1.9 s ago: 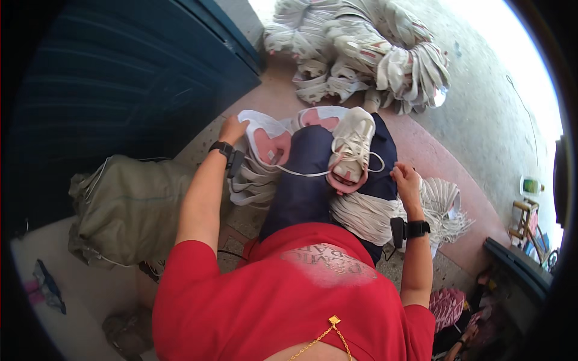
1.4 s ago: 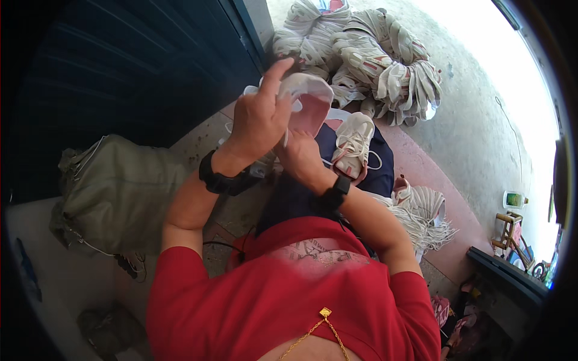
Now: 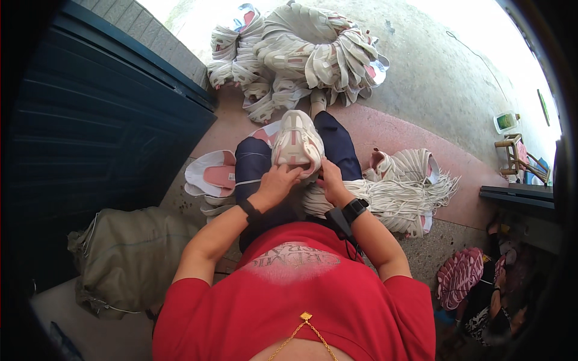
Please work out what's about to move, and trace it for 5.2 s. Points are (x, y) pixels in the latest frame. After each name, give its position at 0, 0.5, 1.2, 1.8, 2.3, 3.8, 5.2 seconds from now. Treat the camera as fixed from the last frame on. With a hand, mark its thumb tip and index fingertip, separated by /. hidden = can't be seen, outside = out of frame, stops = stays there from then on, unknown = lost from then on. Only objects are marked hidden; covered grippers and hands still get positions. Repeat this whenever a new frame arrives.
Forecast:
flat white shoelace: hidden hidden hidden (337, 128) (310, 152) (299, 131) (318, 124)
left hand: (296, 182)/(298, 173) (283, 155)/(274, 154) (320, 172)/(317, 170) (297, 146)/(302, 149) (296, 149)/(292, 152) (291, 131)/(293, 123) (111, 150)/(110, 152)
right hand: (321, 157)/(316, 159) (310, 160)/(316, 159) (345, 182)/(343, 177) (380, 124)/(382, 123) (319, 154)/(316, 143) (304, 133)/(306, 134) (547, 153)/(543, 140)

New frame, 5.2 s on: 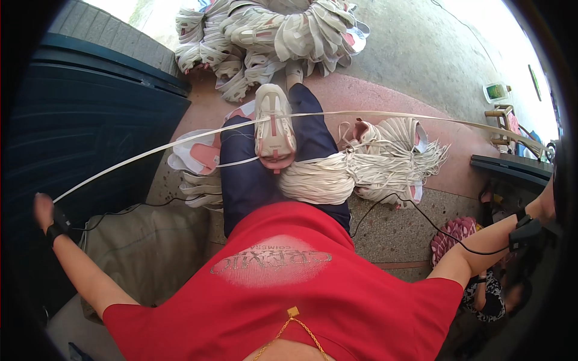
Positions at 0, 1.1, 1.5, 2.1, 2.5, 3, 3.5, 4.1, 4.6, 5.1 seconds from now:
white and pink shoe upper: (274, 126) (276, 119) (276, 120) (276, 117) (272, 116) (266, 122) (270, 122) (270, 118) stops
flat white shoelace: (275, 116) (282, 111) (280, 111) (287, 106) (286, 104) (254, 119) (265, 103) (267, 111) (274, 109) (281, 105)
left hand: (85, 162)/(84, 164) (279, 111)/(283, 115) (275, 112)/(279, 114) (282, 122)/(277, 122) (278, 127)/(273, 126) (247, 123)/(249, 124) (256, 115)/(255, 115) (263, 123)/(261, 117) (258, 125)/(262, 119) (279, 117)/(279, 116)
right hand: (550, 146)/(546, 130) (291, 114)/(290, 113) (288, 112)/(289, 112) (288, 123)/(289, 120) (284, 127)/(282, 119) (259, 123)/(265, 119) (273, 106)/(280, 108) (270, 122)/(274, 128) (264, 125)/(269, 126) (289, 101)/(283, 110)

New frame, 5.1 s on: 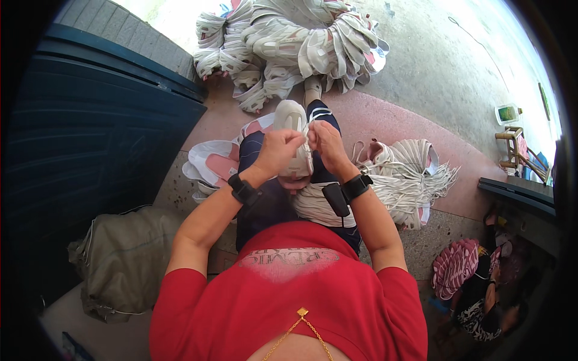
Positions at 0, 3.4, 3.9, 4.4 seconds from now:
flat white shoelace: (305, 129) hidden hidden (271, 159)
left hand: (303, 142)/(303, 140) (302, 121)/(307, 114) (291, 132)/(293, 126) (90, 133)/(89, 140)

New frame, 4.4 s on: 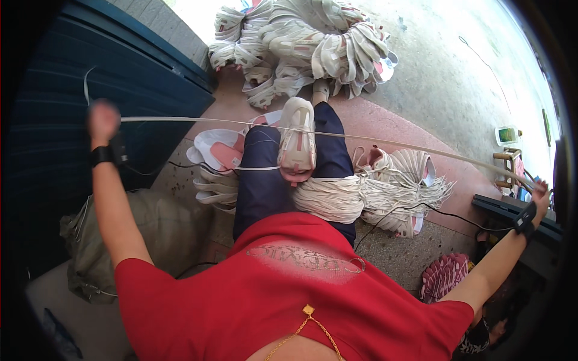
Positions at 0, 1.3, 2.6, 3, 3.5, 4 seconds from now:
flat white shoelace: (298, 130) (295, 131) (298, 133) (308, 131) (304, 126) (319, 137)
left hand: (101, 100)/(100, 106) (281, 135)/(278, 136) (287, 143)/(286, 137) (304, 132)/(301, 128) (313, 118)/(309, 108) (300, 133)/(303, 129)
right hand: (549, 140)/(544, 133) (311, 138)/(313, 136) (313, 145)/(314, 141) (312, 145)/(311, 141) (310, 139)/(307, 136) (532, 125)/(531, 113)

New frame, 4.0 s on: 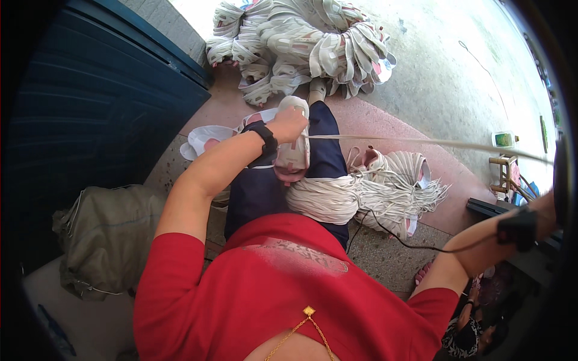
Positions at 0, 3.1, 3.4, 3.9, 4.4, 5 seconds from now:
flat white shoelace: (312, 136) (292, 132) (294, 132) (293, 131) (294, 132) (302, 136)
left hand: (294, 131)/(297, 128) (238, 108)/(244, 113) (279, 136)/(278, 136) (277, 136)/(274, 137) (284, 143)/(278, 138) (294, 137)/(292, 131)
right hand: (534, 127)/(534, 115) (322, 151)/(321, 153) (313, 144)/(313, 142) (311, 140)/(311, 142) (305, 148)/(310, 146) (305, 149)/(305, 144)

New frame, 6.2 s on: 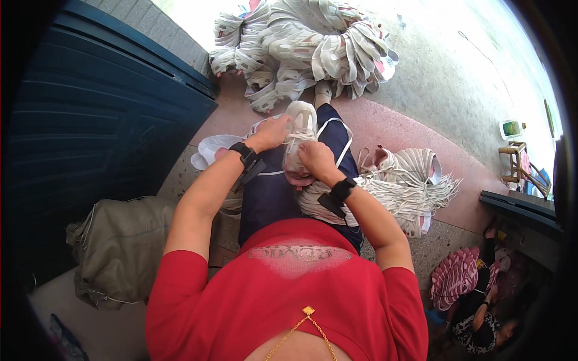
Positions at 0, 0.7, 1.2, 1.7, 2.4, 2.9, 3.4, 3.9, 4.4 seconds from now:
flat white shoelace: (302, 136) (302, 138) (303, 140) (303, 138) (313, 142) (304, 143) (302, 140) stops
left hand: (286, 131)/(288, 121) (298, 133)/(297, 127) (125, 83)/(122, 92) (292, 134)/(289, 132) (303, 137)/(303, 133) (287, 151)/(282, 156) (282, 145)/(278, 146) (286, 147)/(284, 146) (292, 155)/(287, 149)

